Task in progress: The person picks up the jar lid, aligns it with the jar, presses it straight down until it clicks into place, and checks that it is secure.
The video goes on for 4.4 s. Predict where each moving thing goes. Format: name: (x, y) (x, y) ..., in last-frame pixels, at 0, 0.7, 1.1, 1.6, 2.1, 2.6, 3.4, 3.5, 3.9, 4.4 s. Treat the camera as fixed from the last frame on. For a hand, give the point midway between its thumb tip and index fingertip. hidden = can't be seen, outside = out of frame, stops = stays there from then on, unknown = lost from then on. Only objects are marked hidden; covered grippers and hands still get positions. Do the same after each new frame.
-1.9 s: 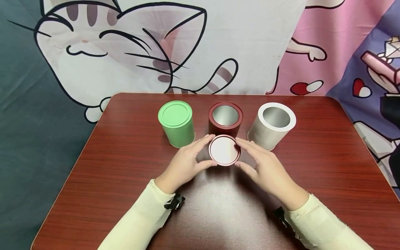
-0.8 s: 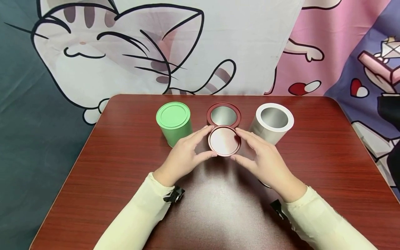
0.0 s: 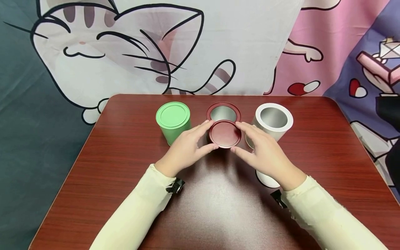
dark red round lid: (225, 134) (224, 129) (225, 125) (225, 122) (224, 119) (223, 117) stops
left hand: (216, 134) (215, 129) (216, 125) (216, 121) (216, 118) (214, 116) (214, 112) stops
right hand: (234, 137) (234, 132) (233, 128) (233, 124) (233, 119) (231, 118) (231, 115) stops

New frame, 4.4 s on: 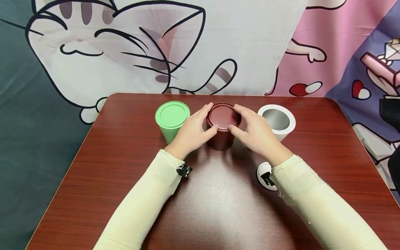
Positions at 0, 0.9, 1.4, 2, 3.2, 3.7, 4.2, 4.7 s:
left hand: (215, 114) (216, 115) (215, 117) (217, 123) (236, 151) (238, 156) (243, 162) (246, 167)
right hand: (232, 116) (232, 116) (231, 118) (235, 126) (247, 146) (252, 156) (260, 162) (265, 168)

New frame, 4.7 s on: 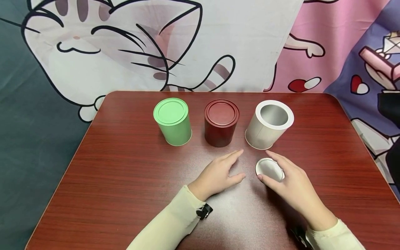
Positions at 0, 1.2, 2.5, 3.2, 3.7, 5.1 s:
white round lid: (269, 170) (269, 170) (267, 167) (268, 166) (272, 162) (274, 152)
left hand: (244, 163) (247, 171) (258, 175) (256, 173) (259, 167) (262, 155)
right hand: (263, 164) (277, 175) (279, 174) (279, 173) (282, 170) (284, 161)

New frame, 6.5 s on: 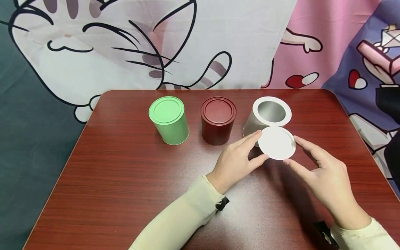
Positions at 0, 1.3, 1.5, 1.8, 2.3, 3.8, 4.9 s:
white round lid: (277, 143) (278, 131) (278, 130) (277, 127) (275, 122) (274, 111) (274, 110)
left hand: (266, 145) (268, 132) (267, 131) (267, 128) (265, 123) (265, 111) (265, 110)
right hand: (291, 151) (291, 139) (290, 137) (289, 134) (287, 128) (285, 117) (286, 114)

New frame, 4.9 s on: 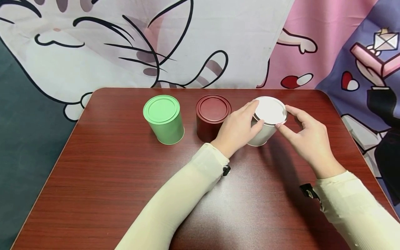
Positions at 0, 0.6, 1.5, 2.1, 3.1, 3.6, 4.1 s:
left hand: (262, 110) (262, 109) (262, 109) (263, 109) (263, 110) (261, 113) (261, 119)
right hand: (282, 115) (282, 113) (281, 114) (279, 113) (279, 114) (279, 115) (275, 122)

